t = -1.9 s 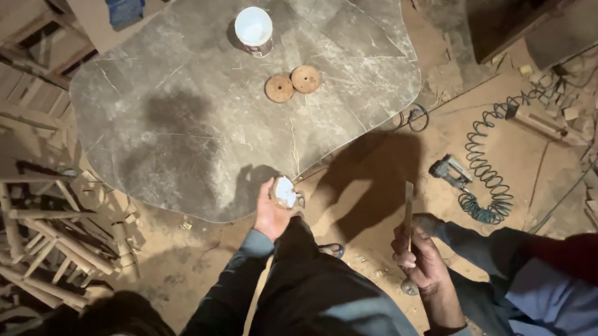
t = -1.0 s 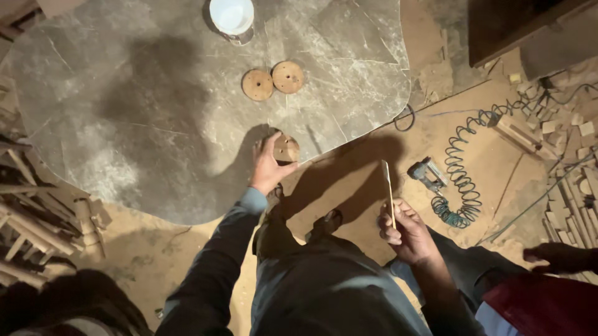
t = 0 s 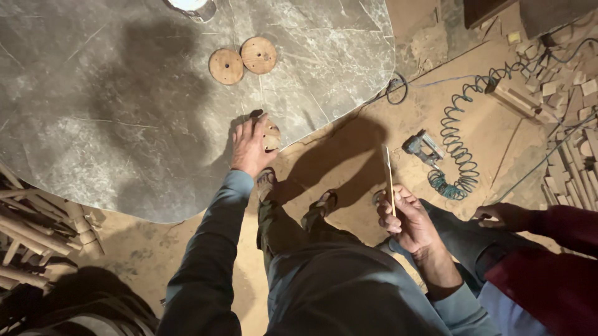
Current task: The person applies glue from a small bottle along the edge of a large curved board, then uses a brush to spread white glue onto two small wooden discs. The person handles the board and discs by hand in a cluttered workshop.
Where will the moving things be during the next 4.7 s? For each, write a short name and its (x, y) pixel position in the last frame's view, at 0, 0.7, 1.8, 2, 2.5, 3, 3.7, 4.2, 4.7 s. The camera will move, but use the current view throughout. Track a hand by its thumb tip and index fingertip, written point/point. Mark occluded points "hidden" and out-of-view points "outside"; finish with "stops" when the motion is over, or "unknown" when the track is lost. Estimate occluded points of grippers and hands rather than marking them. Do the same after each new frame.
small round wooden disc: (268, 136) (268, 136) hidden hidden hidden (252, 121) stops
small round wooden disc: (226, 66) (226, 66) (268, 128) (258, 129) (239, 204) outside outside (109, 335) (176, 229)
flat wooden glue spreader stick: (390, 183) (388, 179) (314, 151) (295, 131) (252, 154) (174, 227) outside (133, 141) outside
left hand: (276, 152)/(264, 113) (279, 154)/(265, 113) (243, 107)/(283, 110) (225, 113)/(262, 106) (205, 217)/(213, 172) outside/(135, 329) outside outside/(91, 335) (134, 247)/(144, 217)
right hand: (399, 195)/(390, 198) (397, 191)/(388, 193) (340, 176)/(330, 170) (333, 158)/(319, 139) (289, 136)/(264, 146) (216, 193)/(184, 215) (152, 304)/(129, 331) (149, 114)/(136, 120) outside

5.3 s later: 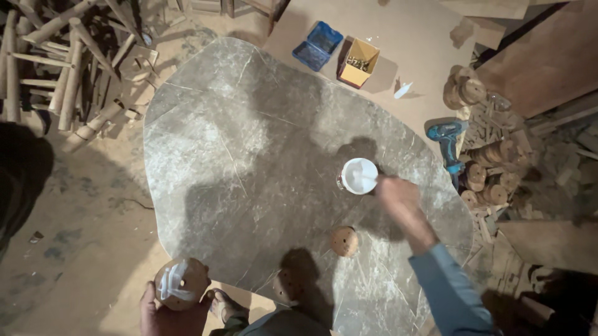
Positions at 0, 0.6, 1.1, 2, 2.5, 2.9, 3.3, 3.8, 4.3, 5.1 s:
small round wooden disc: (181, 283) (143, 287) outside outside outside outside outside outside outside outside
flat wooden glue spreader stick: (372, 178) (369, 184) (311, 227) outside outside outside outside outside outside outside
left hand: (149, 283)/(184, 262) (97, 297)/(136, 264) outside outside outside outside outside outside outside outside
right hand: (381, 188)/(381, 189) (365, 183)/(367, 173) unknown

